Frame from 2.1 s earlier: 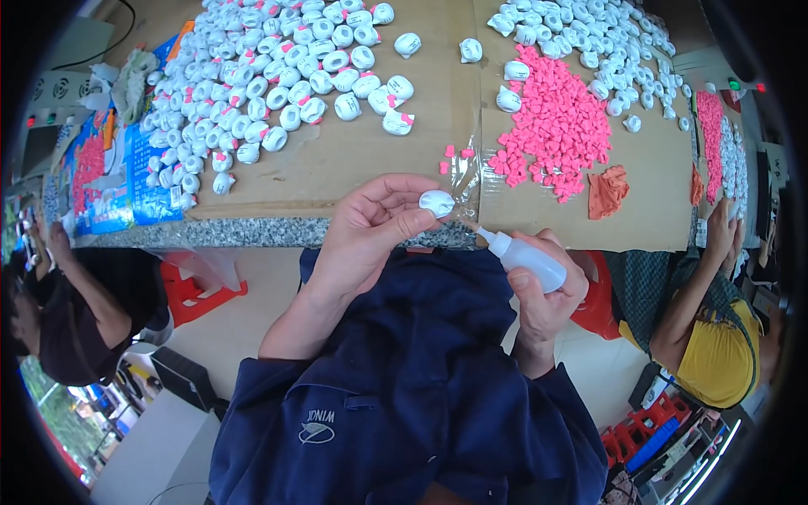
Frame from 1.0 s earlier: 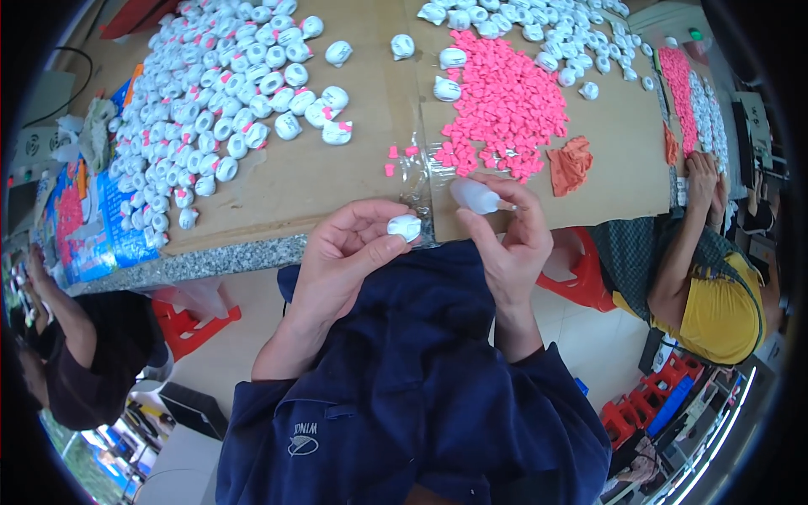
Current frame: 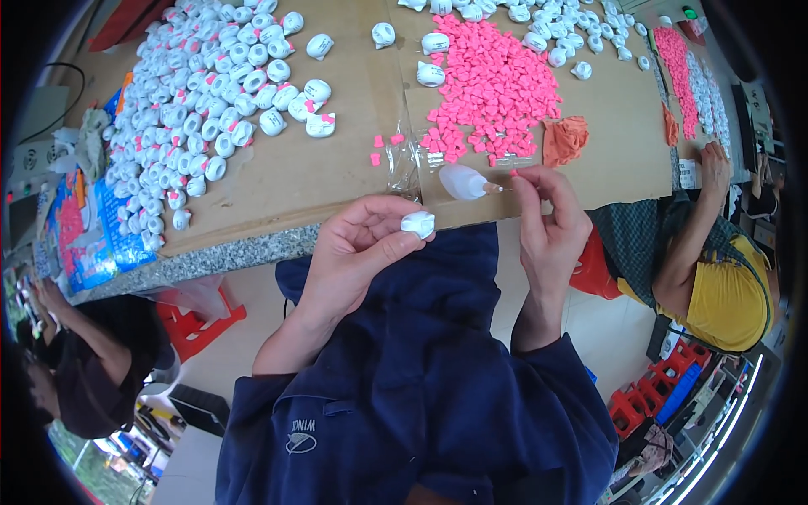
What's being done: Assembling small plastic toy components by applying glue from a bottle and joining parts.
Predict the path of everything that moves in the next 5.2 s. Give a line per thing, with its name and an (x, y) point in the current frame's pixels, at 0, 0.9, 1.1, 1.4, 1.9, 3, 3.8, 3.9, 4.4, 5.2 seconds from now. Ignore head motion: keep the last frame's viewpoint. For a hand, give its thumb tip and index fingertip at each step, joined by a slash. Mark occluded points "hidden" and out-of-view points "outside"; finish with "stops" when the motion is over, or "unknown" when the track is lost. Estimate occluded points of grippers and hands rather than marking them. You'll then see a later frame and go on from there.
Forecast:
translucent glue bottle: (465, 183) (465, 183) (465, 183) (465, 183) (460, 184) (480, 235) (502, 222) (497, 207) (463, 187) (463, 187)
white round toy shell: (418, 225) (433, 244) (434, 243) (421, 236) hidden (374, 67) stops
white round toy shell: (431, 74) (431, 74) (431, 74) (431, 74) (431, 74) (385, 186) (381, 188) (379, 192) (392, 206) (434, 234)
small pink plastic piece: (514, 174) (447, 242) (446, 243) (433, 239) hidden hidden hidden hidden hidden hidden
left hand: (409, 238)/(413, 210) (430, 259)/(436, 234) (431, 256)/(437, 233) (414, 246)/(420, 222) (417, 95)/(425, 68) (372, 196)/(379, 160) (370, 200)/(374, 166) (369, 206)/(374, 171) (385, 220)/(389, 186) (421, 244)/(429, 212)
right hand: (515, 186)/(516, 177) (450, 246)/(456, 234) (447, 244)/(454, 235) (446, 244)/(455, 233) (450, 206)/(478, 169) (454, 249)/(469, 211) (475, 240)/(492, 196) (473, 216)/(496, 176) (503, 197)/(521, 174) (464, 251)/(466, 238)

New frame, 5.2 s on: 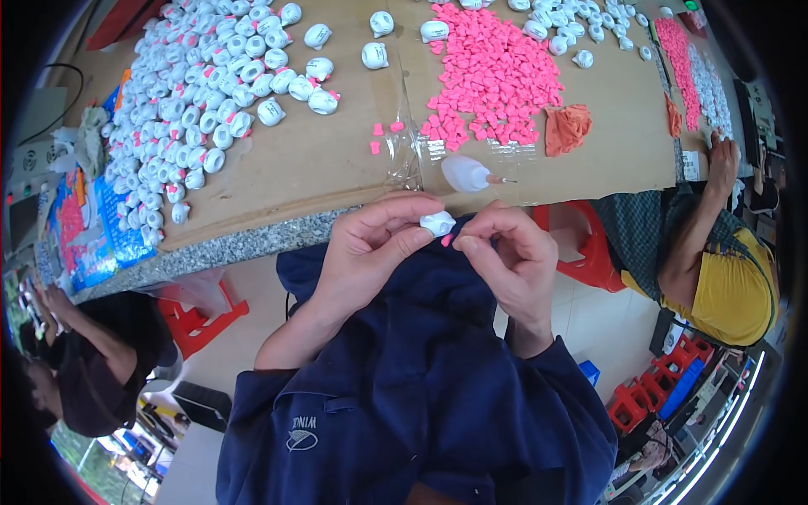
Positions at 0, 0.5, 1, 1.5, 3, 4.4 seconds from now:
white round toy shell: (437, 223) (423, 215) (398, 210) (433, 238) (417, 270) (401, 299)
small pink plastic piece: hidden (508, 144) (526, 153) (446, 239) hidden hidden
left hand: (423, 234)/(432, 201) (409, 225)/(419, 195) (388, 221)/(394, 187) (428, 256)/(427, 227) (411, 280)/(413, 264) (399, 301)/(405, 286)
right hand: (468, 242)/(470, 228) (512, 157)/(516, 146) (531, 167)/(534, 157) (459, 247)/(463, 237) (437, 277)/(445, 273) (432, 310)/(431, 305)

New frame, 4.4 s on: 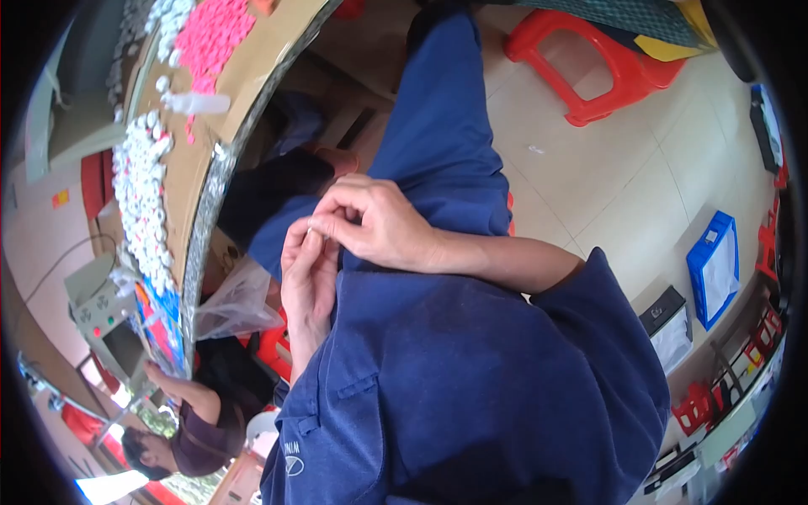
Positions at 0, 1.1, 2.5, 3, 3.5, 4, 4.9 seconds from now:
translucent glue bottle: (197, 104) (197, 104) (198, 106) (206, 100) (222, 70) (195, 120) (193, 134)
white round toy shell: (168, 100) (168, 100) (186, 160) (147, 173) hidden hidden hidden
white round toy shell: (311, 229) (264, 223) hidden hidden hidden hidden hidden
white round toy shell: (163, 83) (163, 83) (163, 83) (163, 83) (167, 86) (187, 177) (195, 168)
small pink plastic piece: hidden hidden (190, 153) (149, 167) hidden hidden hidden
left hand: (311, 232)/(314, 216) (259, 226)/(254, 209) (185, 168)/(188, 144) (151, 173)/(144, 170) (179, 89)/(170, 75) (197, 178)/(186, 156) (205, 169)/(197, 151)
right hand: (319, 219)/(326, 216) (303, 184)/(297, 179) (212, 123)/(214, 84) (217, 122)/(229, 77) (233, 97)/(246, 52) (208, 143)/(228, 96) (219, 152)/(214, 117)

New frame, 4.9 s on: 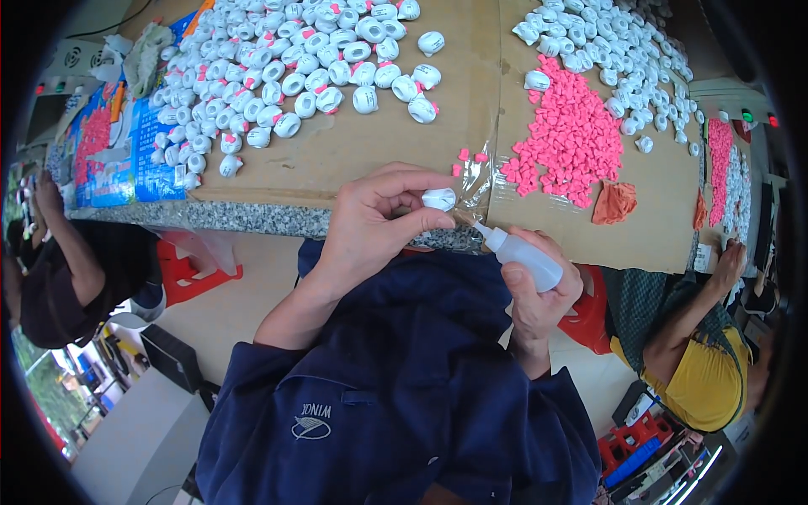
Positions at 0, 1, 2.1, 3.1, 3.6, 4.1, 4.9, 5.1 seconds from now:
translucent glue bottle: (524, 259) (555, 247) (530, 211) (530, 211) (530, 211) (530, 211) (565, 235) (566, 251)
white round toy shell: (438, 199) (435, 201) hidden (484, 248) (482, 254) (464, 246) (391, 102) (391, 102)
white round toy shell: (537, 81) (537, 81) (537, 81) (537, 81) (537, 81) (537, 81) (531, 100) (478, 163)
small pink plastic piece: hidden hidden (564, 204) (495, 254) (491, 255) (474, 251) (400, 101) (400, 101)
right hand: (496, 265)/(518, 227) (528, 251)/(552, 218) (572, 215)/(578, 206) (506, 259)/(513, 252) (495, 259)/(501, 253) (484, 261)/(495, 254) (534, 236)/(564, 212) (539, 256)/(568, 223)

